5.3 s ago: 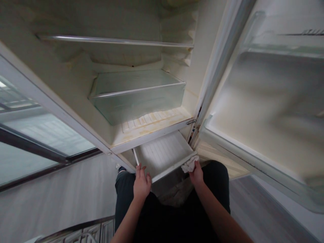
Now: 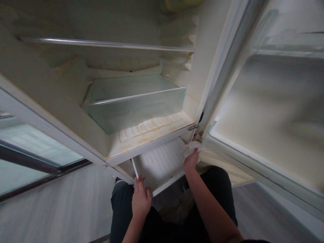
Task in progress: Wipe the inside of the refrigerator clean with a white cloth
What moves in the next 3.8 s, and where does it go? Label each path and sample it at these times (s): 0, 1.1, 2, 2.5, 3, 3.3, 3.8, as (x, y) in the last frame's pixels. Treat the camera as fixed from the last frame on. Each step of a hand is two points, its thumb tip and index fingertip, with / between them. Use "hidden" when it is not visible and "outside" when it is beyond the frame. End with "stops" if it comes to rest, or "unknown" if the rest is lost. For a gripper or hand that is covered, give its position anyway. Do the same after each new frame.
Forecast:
white cloth: (192, 148) (184, 143) (199, 171) (177, 181) (165, 161) (162, 155) (163, 191)
shallow white freezer tray: (162, 164) (163, 164) (164, 165) (164, 165) (158, 152) (156, 150) (156, 150)
left hand: (148, 187)/(146, 179) (148, 186)/(146, 178) (149, 189)/(145, 182) (152, 199)/(148, 189) (151, 194)/(137, 186) (152, 193)/(154, 201) (160, 196)/(158, 189)
right hand: (196, 150)/(193, 146) (183, 148)/(184, 144) (198, 180)/(197, 174) (174, 183)/(172, 182) (163, 163)/(162, 162) (160, 155)/(156, 155) (163, 192)/(161, 190)

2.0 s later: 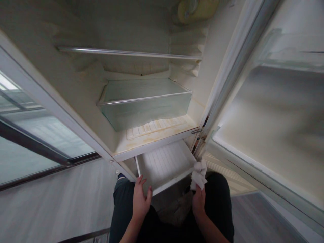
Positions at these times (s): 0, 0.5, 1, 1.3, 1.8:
white cloth: (199, 175) (176, 182) (166, 162) (164, 156) (162, 191)
shallow white freezer tray: (165, 166) (165, 165) (161, 152) (158, 150) (159, 150)
left hand: (149, 187)/(146, 181) (151, 197)/(148, 187) (150, 193)/(138, 183) (151, 192)/(153, 200) (159, 196)/(158, 189)
right hand: (198, 184)/(197, 178) (174, 184)/(171, 183) (164, 164)/(164, 163) (162, 155)/(158, 155) (162, 192)/(160, 190)

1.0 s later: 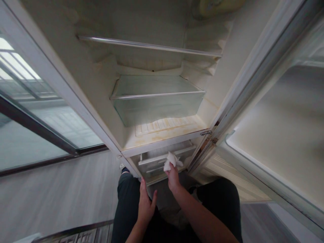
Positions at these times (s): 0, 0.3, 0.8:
white cloth: (172, 161) (170, 155) (166, 191)
left hand: (155, 191)/(143, 180) (156, 191)/(156, 199) (163, 195)/(162, 188)
right hand: (170, 163)/(169, 162) (168, 154)/(164, 154) (167, 191)/(165, 189)

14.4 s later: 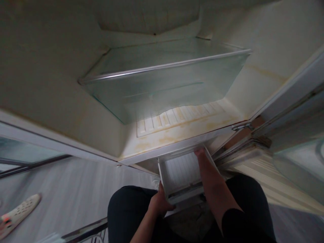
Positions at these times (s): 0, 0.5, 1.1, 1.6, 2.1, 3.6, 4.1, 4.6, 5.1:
white cloth: hidden hidden (185, 161) (168, 170) hidden (189, 181) (170, 192) (210, 177) (201, 167)

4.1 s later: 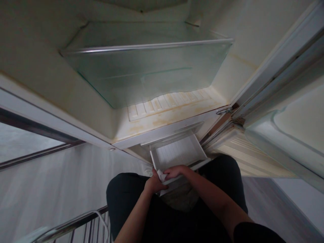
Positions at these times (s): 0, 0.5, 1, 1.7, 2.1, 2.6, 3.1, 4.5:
white cloth: (162, 175) (197, 159) (189, 151) (180, 143) (185, 146) (181, 152) (157, 155) (173, 154)
right hand: (166, 180)/(164, 180) (196, 161)/(196, 160) unknown

